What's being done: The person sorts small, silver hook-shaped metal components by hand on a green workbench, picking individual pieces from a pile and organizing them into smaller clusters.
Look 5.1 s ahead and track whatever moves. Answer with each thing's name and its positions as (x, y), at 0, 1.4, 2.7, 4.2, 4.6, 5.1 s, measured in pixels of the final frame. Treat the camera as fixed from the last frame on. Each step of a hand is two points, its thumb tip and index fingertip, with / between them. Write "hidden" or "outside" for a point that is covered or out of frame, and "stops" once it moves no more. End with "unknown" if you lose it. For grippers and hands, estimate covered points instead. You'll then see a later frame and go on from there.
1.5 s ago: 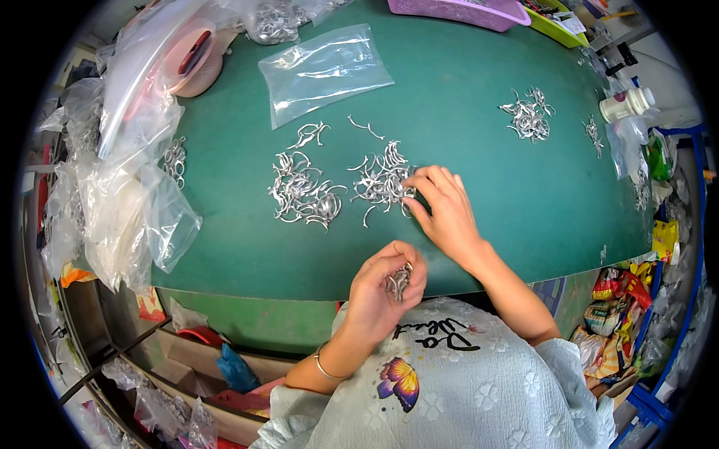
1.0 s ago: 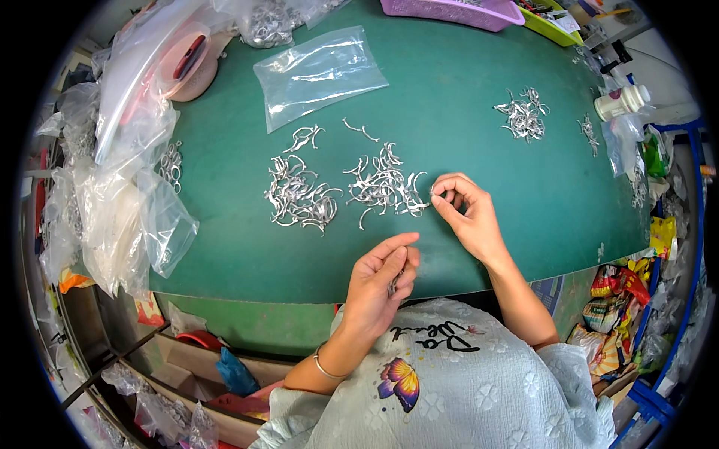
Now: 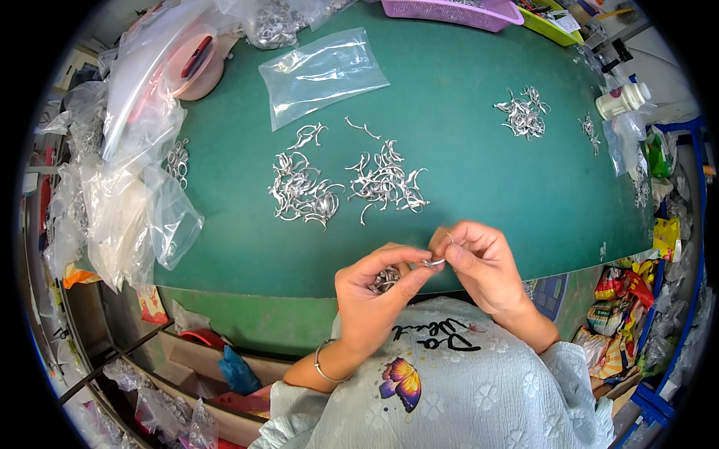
small bunch of silver hooks: (384, 280) (392, 296) (389, 264) (387, 268) (377, 268) (376, 269)
silver metal hook: (434, 263) (448, 281) hidden hidden hidden hidden
silver metal hook: hidden hidden (422, 204) (402, 257) hidden hidden
left hand: (425, 270)/(423, 256) (439, 284)/(437, 270) (390, 230)/(400, 220) (395, 259)/(408, 250) (371, 240)/(383, 238) (383, 235)/(396, 226)
right hand: (449, 250)/(440, 251) (440, 255)/(427, 269) (432, 199)/(436, 199) (443, 259)/(436, 248) (418, 217)/(418, 200) (431, 226)/(427, 208)

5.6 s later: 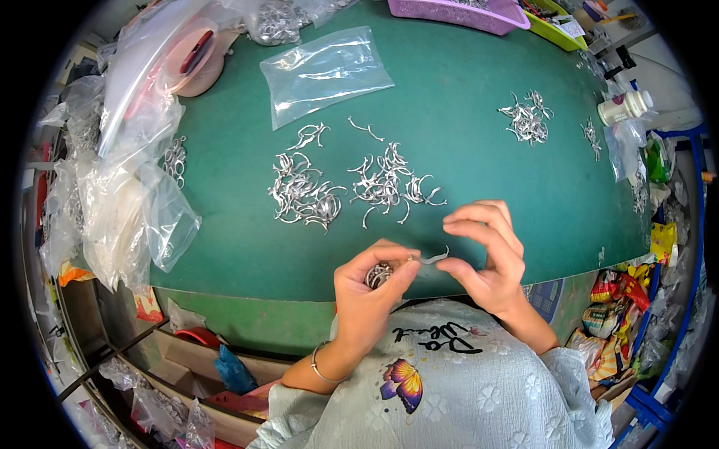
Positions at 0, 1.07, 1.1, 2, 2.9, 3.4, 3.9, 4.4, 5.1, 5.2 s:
small bunch of silver hooks: (379, 275) (389, 286) (390, 285) (382, 285) (380, 276) (380, 280) (385, 280) (402, 278) (384, 303) (384, 303)
silver metal hook: (433, 258) (438, 276) (438, 275) (391, 286) hidden hidden hidden hidden hidden hidden
silver metal hook: hidden hidden hidden hidden (433, 255) (433, 267) (437, 272) (431, 292) (438, 296) (440, 297)
left hand: (413, 264)/(414, 255) (425, 283)/(424, 279) (425, 282)/(423, 278) (380, 269)/(391, 282) (419, 266)/(419, 255) (418, 272)/(420, 263) (417, 274)/(423, 267) (426, 273)/(440, 270) (431, 301)/(436, 289) (430, 301)/(437, 290)
right hand: (435, 261)/(445, 241) (458, 269)/(454, 272) (457, 267)/(454, 273) (438, 207)/(437, 192) (448, 255)/(435, 248) (449, 267)/(437, 258) (449, 272)/(435, 262) (427, 302)/(428, 279) (442, 306)/(452, 289) (441, 310)/(454, 291)

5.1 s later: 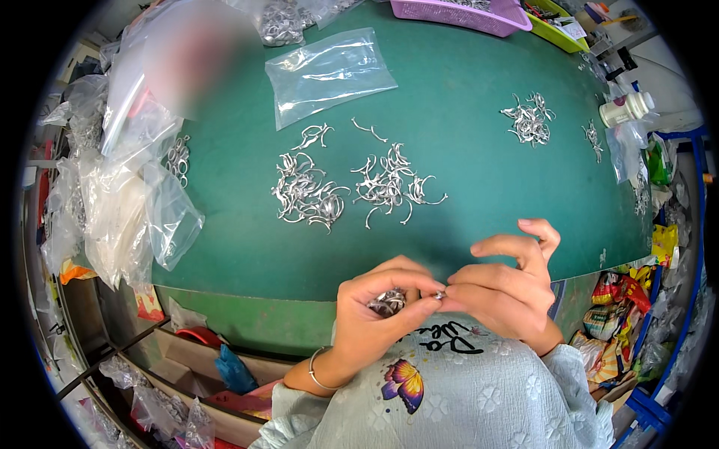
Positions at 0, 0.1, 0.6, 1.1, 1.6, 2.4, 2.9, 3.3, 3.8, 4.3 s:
small bunch of silver hooks: (386, 302) (387, 302) (390, 301) (390, 303) (408, 304) (425, 310) (423, 310) (422, 311) (414, 299) (399, 254)
silver metal hook: (440, 295) (442, 296) (443, 299) (450, 304) (478, 305) (500, 316) (500, 319) (501, 319) (486, 299) (516, 143)
left hand: (432, 300)/(438, 288) (432, 301)/(439, 289) (435, 303)/(440, 292) (436, 307)/(439, 297) (460, 307)/(466, 297) (480, 317)/(490, 303) (480, 319)/(490, 306) (480, 319)/(489, 307) (467, 300)/(475, 287) (428, 239)/(433, 236)
right hand: (443, 305)/(454, 288) (443, 309)/(456, 291) (443, 316)/(455, 296) (447, 320)/(463, 293) (465, 327)/(486, 300) (483, 339)/(507, 317) (482, 343)/(504, 316) (486, 341)/(508, 302) (478, 314)/(497, 288) (516, 153)/(521, 149)

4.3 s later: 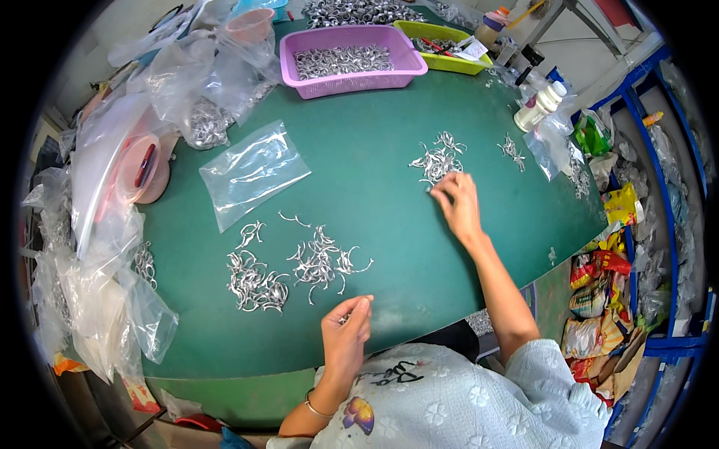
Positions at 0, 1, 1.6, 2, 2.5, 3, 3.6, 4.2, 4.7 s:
small bunch of silver hooks: (344, 320) (348, 325) (346, 331) (345, 333) (341, 328) (292, 289) hidden hidden hidden
loose pile of silver hooks: (321, 262) (321, 262) (321, 262) (321, 262) (321, 262) (321, 262) (301, 262) (269, 264) hidden
silver metal hook: hidden (379, 301) (383, 325) (384, 322) (380, 310) hidden hidden hidden hidden
left hand: (364, 301)/(370, 297) (376, 307)/(367, 292) (368, 317)/(372, 308) (370, 320)/(373, 311) (365, 313)/(367, 308) (303, 280)/(298, 277) (330, 296)/(323, 276) (290, 289)/(289, 283) (334, 266)/(331, 242)
right hand: (433, 197)/(437, 192) (387, 301)/(388, 297) (393, 335)/(389, 310) (394, 332)/(391, 320) (390, 310)/(387, 304) (360, 271)/(360, 237) (318, 251)/(308, 229) (281, 258)/(273, 234) (420, 170)/(430, 145)

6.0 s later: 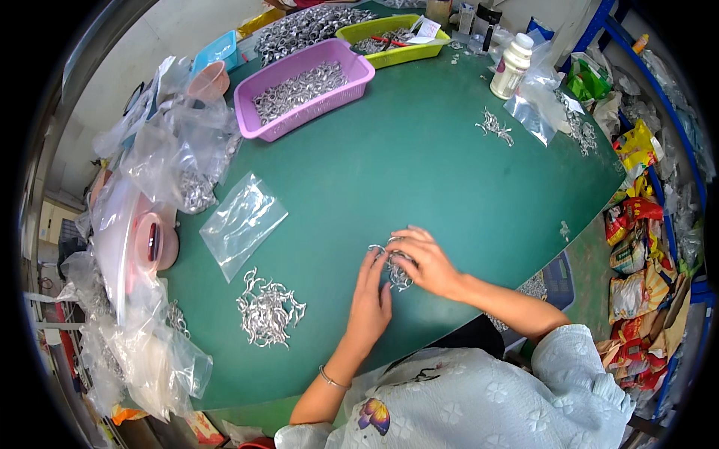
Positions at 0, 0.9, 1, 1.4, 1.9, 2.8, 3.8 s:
silver metal hook: hidden hidden hidden (416, 264) (410, 297) (409, 338) (417, 349)
left hand: (388, 285)/(385, 255) (390, 314)/(383, 293) (393, 314)/(384, 292) (400, 315)/(393, 293) (402, 314)/(389, 289) (396, 348)/(397, 336) (397, 356)/(378, 332)
right hand: (397, 261)/(392, 246) (427, 258)/(432, 254) (428, 259)/(431, 255) (424, 263)/(427, 258) (412, 293)/(413, 289) (412, 338)/(406, 330) (410, 355)/(413, 345)

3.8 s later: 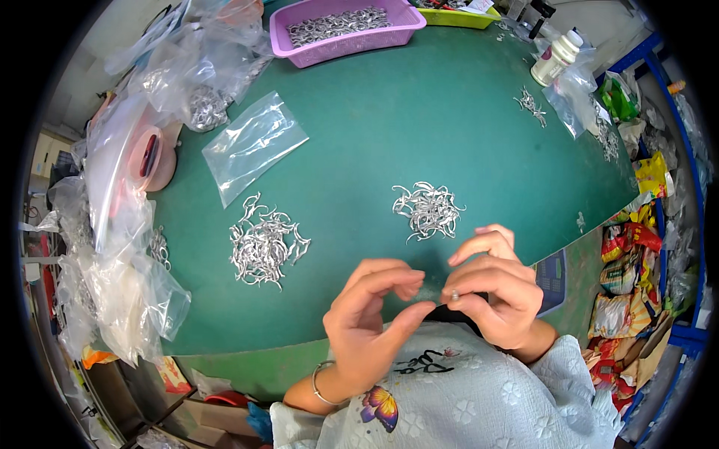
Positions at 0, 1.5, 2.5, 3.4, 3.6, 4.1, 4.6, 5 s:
compact pile of silver hooks: (428, 210) (428, 210) (428, 210) (428, 210) (428, 210) (428, 208) (433, 203) (457, 181)
silver metal hook: (454, 296) (509, 168) (497, 176) (471, 193) (453, 198) hidden hidden hidden
left hand: (426, 304)/(415, 268) (386, 275)/(383, 252) (389, 274)/(386, 252) (389, 267)/(376, 237) (395, 267)/(374, 236) (393, 266)/(375, 236) (391, 267)/(383, 241) (391, 268)/(388, 247)
right hand: (444, 304)/(452, 290) (512, 170)/(515, 169) (502, 182)/(504, 180) (476, 199)/(479, 196) (459, 204)/(462, 201) (402, 250)/(395, 216) (409, 234)/(403, 211) (441, 207)/(441, 185)

